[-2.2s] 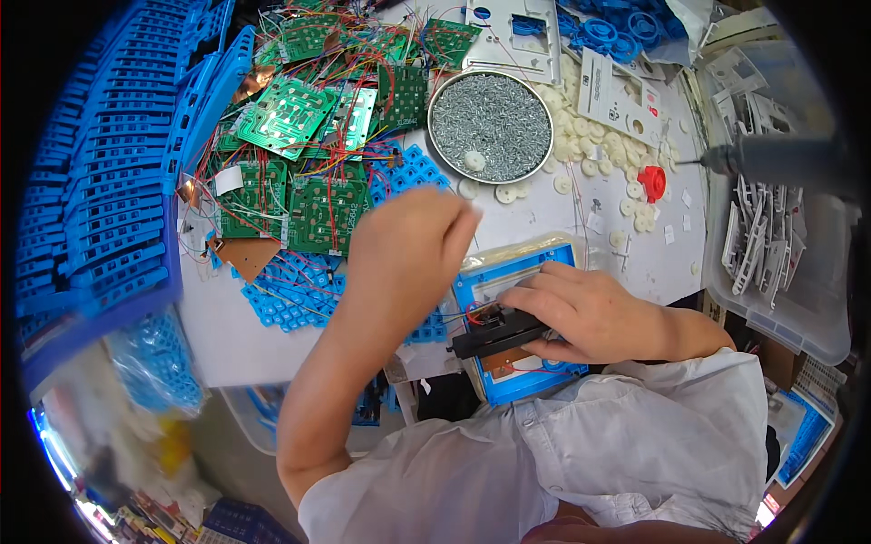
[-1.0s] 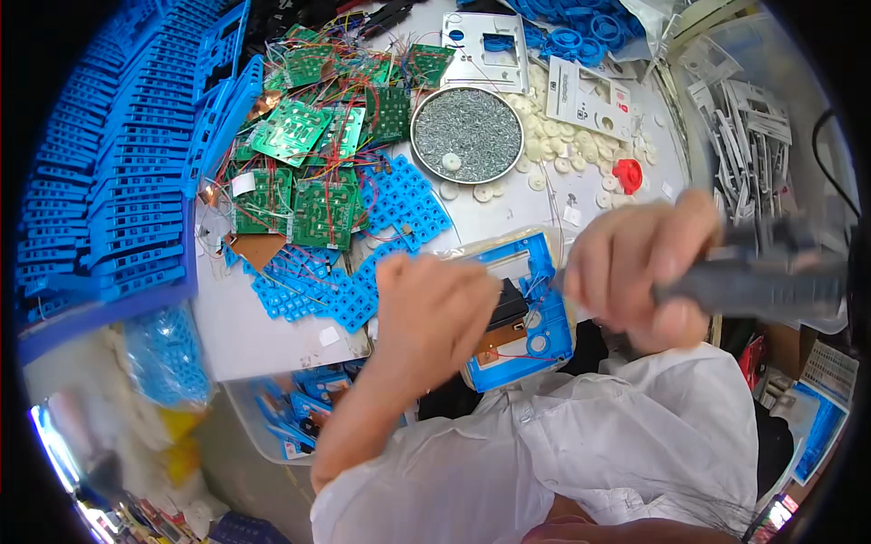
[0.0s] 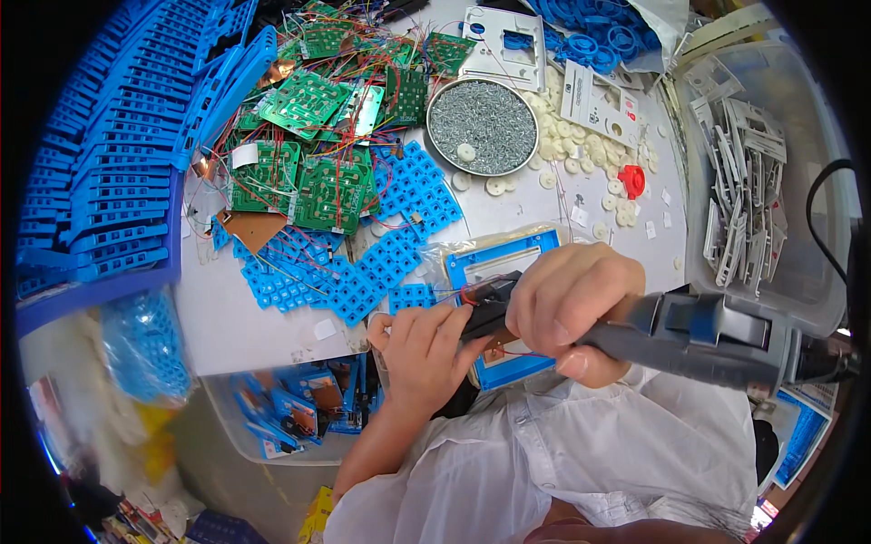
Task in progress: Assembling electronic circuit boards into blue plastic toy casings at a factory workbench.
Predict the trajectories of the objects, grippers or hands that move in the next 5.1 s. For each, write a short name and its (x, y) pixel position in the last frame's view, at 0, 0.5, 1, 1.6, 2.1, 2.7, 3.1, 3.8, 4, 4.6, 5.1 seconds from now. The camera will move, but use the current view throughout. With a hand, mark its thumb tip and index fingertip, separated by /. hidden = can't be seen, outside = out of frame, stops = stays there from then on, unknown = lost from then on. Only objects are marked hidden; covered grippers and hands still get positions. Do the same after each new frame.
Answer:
gray electric screwdriver: (687, 340) (661, 346) (647, 369) (726, 253) (766, 65) stops
blue casing with circuit board: (506, 310) (509, 309) (510, 311) (514, 311) (518, 314) (519, 314) (515, 313) (515, 314) (515, 312) (516, 312) (534, 297)
black motor module: (489, 307) (487, 315) (487, 314) (504, 303) (487, 279) (511, 275) (508, 268) (514, 267) (516, 264) (515, 265) (522, 258)
left hand: (482, 341)/(465, 308) (489, 345)/(473, 308) (487, 342)/(473, 305) (482, 327)/(473, 296) (460, 300)/(448, 269) (471, 305)/(477, 275) (466, 303)/(459, 285) (490, 336)/(490, 335) (491, 338)/(492, 337) (500, 348)/(504, 343) (465, 248)/(455, 237)
right hand: (555, 369)/(563, 331) (536, 370)/(546, 337) (513, 373)/(531, 359) (607, 333)/(629, 155) (524, 293)/(513, 276) (543, 289)/(519, 260) (542, 283)/(519, 255) (543, 284)/(524, 257) (542, 281)/(523, 254) (540, 279)/(519, 253) (607, 322)/(612, 252)

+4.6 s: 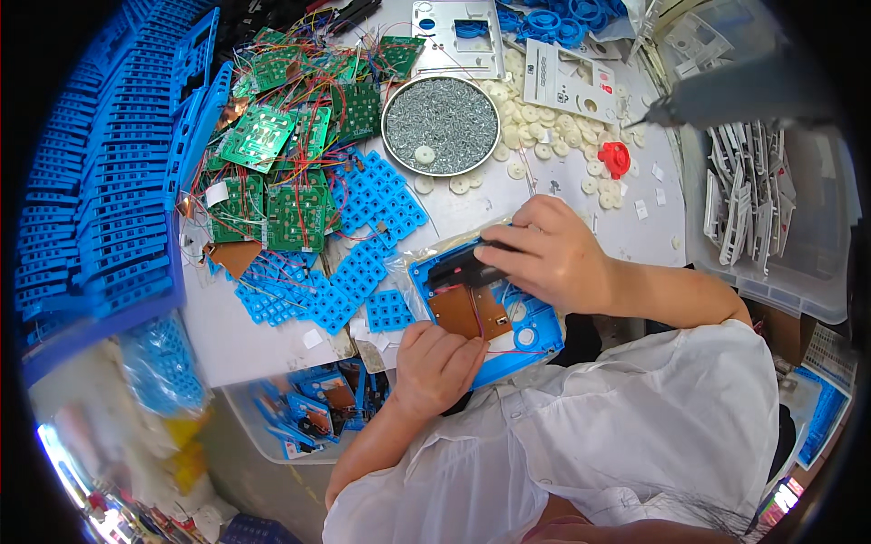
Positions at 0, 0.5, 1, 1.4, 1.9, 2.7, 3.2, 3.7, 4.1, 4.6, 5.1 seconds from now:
gray electric screwdriver: (742, 95) (742, 95) (706, 96) (708, 133) (694, 158) (696, 242) (642, 215) (629, 154) (749, 98) stops
blue casing with circuit board: (487, 311) (488, 301) (488, 301) (488, 301) (488, 301) (502, 313) (503, 313) (497, 320) (352, 419) (295, 418) hidden
black motor module: (470, 268) (473, 261) (473, 261) (473, 261) (473, 261) (494, 259) (490, 258) (494, 261) (289, 418) (308, 437) hidden
left hand: (482, 346)/(481, 342) (423, 254)/(411, 245) (452, 115)/(441, 118) (450, 125)/(437, 127) (468, 133)/(448, 135) (495, 272)/(490, 254) (493, 281)/(481, 258) (497, 282)/(491, 252) (317, 425)/(282, 396) (305, 427)/(299, 427) (345, 397)/(334, 386)
right hand: (517, 273)/(486, 251) (583, 318)/(583, 242) (654, 126)/(632, 12) (589, 155)/(562, 87) (574, 192)/(547, 128) (576, 287)/(553, 217) (513, 244)/(513, 214) (529, 227)/(518, 165) (698, 179)/(772, 154) (402, 183)/(390, 169) (550, 29)/(547, 13)

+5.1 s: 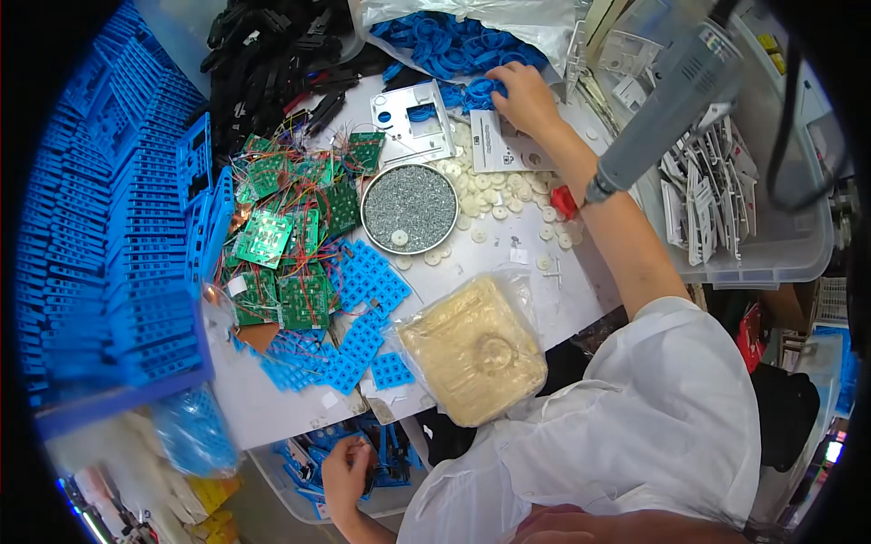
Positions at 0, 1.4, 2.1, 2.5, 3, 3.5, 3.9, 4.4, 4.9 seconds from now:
blue plastic dial: (493, 90) (502, 356) (481, 336) (476, 338) (482, 335) stops
white printed faceplate: (512, 141) (512, 141) (512, 141) (512, 141) (512, 141) (527, 110) (623, 175) (616, 315) (485, 384)
blue casing with keypad holes: (215, 224) (215, 224) (215, 224) (215, 224) (215, 224) (215, 224) (211, 228) (163, 295) (412, 361)
left hand: (366, 450)/(355, 442) (487, 395)/(475, 383) (489, 401)/(490, 354) (481, 396)/(482, 355) (490, 393)/(489, 350) (223, 288)/(210, 281) (177, 262)/(181, 270) (151, 372)/(142, 347) (331, 382)/(356, 358)
right hand: (492, 93)/(487, 77) (509, 349)/(503, 339) (502, 331)/(496, 322) (661, 163)/(664, 145) (611, 122)/(618, 121) (565, 95)/(564, 88) (663, 144)/(655, 132) (630, 228)/(608, 231) (466, 323)/(470, 320)

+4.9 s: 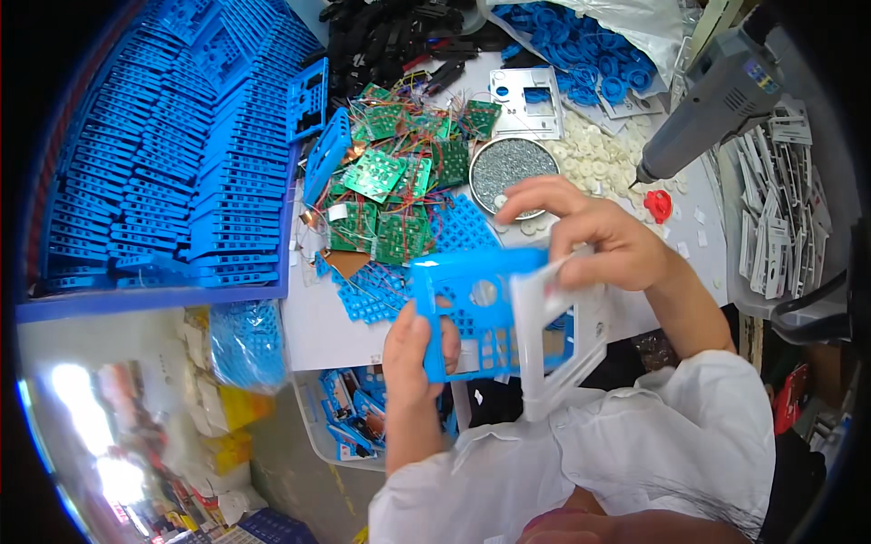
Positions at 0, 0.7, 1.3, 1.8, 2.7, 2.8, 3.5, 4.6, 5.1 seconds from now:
white printed faceplate: (561, 333) (547, 329) (500, 324) (494, 330) (492, 334) (492, 334) (491, 341) (509, 342) (526, 343)
blue casing with keypad holes: (490, 313) (502, 331) (491, 314) (494, 311) (490, 312) (491, 312) (491, 318) (508, 321) (523, 323)
left hand: (411, 313)/(439, 298) (455, 309)/(478, 294) (434, 334)/(459, 304) (446, 356)/(449, 312) (468, 361)/(406, 297) (467, 361)/(405, 298) (462, 357)/(402, 311) (458, 339)/(458, 313) (460, 343)/(477, 320)
right hand: (554, 278)/(556, 280) (522, 272)/(533, 273) (507, 267)/(518, 255) (552, 332)/(556, 329) (549, 341)/(555, 338) (548, 341)/(555, 338) (546, 343)/(552, 321) (563, 351)/(547, 303) (574, 350)/(549, 290)

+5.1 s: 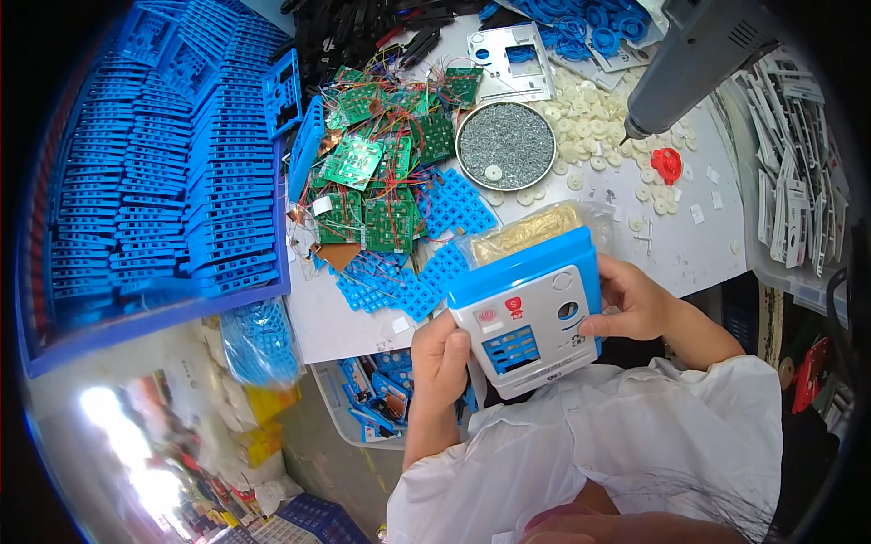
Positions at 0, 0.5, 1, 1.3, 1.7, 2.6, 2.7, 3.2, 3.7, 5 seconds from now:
white printed faceplate: (527, 330) (518, 291) (518, 291) (519, 293) (536, 267) (533, 264) (534, 263) (533, 261) stops
blue casing with keypad holes: (524, 307) (517, 275) (526, 315) (530, 312) (541, 291) (540, 286) stops
left hand: (457, 334)/(477, 304) (488, 352)/(490, 305) (465, 302)/(467, 271) (480, 318)/(468, 281) (499, 303)/(465, 260) (502, 298)/(472, 263) (503, 293)/(480, 258) (514, 301)/(516, 273) (539, 286)/(539, 263) (549, 324)/(560, 303)
right hand: (581, 332)/(551, 267) (573, 295)/(550, 231) (574, 311)/(564, 308) (582, 263)/(560, 215) (577, 249)/(561, 201) (566, 252)/(554, 211) (563, 252)/(550, 213) (576, 248)/(564, 215) (576, 192)/(579, 179) (574, 295)/(586, 291)

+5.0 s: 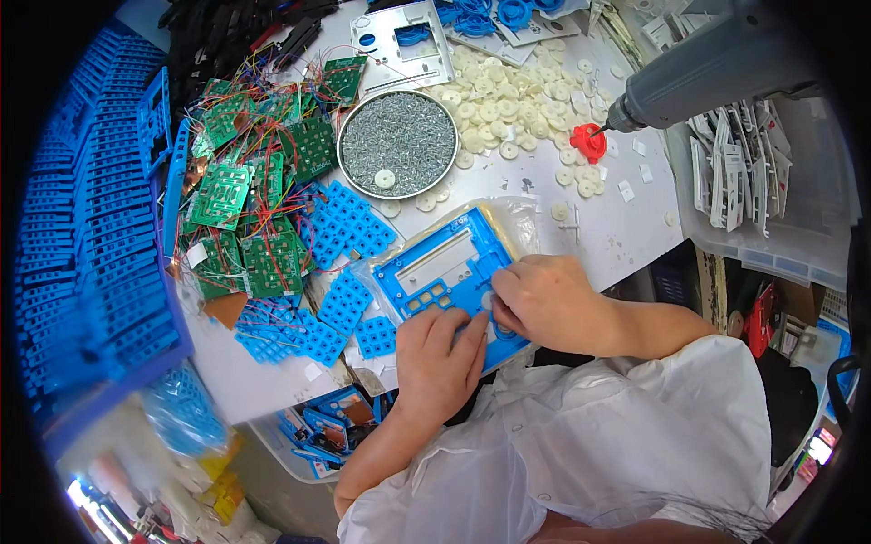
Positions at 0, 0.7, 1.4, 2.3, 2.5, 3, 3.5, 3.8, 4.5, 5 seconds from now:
gray electric screwdriver: (708, 75) (708, 75) (708, 75) (679, 73) (670, 73) (660, 72) (647, 61) (664, 69) (694, 317) (637, 317)
left hand: (476, 340)/(485, 317) (477, 348)/(486, 314) (478, 340)/(488, 309) (478, 339)/(488, 302) (480, 340)/(490, 303) (475, 329)/(487, 300) (408, 138)/(403, 135) (419, 163)/(406, 175) (492, 330)/(494, 321) (498, 335)/(487, 313)
right hand: (499, 304)/(512, 296) (496, 303)/(512, 299) (671, 187)/(697, 168) (634, 110)/(724, 6) (622, 113)/(707, 8) (620, 116)/(676, 18) (617, 106)/(586, 59) (576, 141)/(554, 47) (541, 403)/(561, 335) (503, 341)/(523, 316)

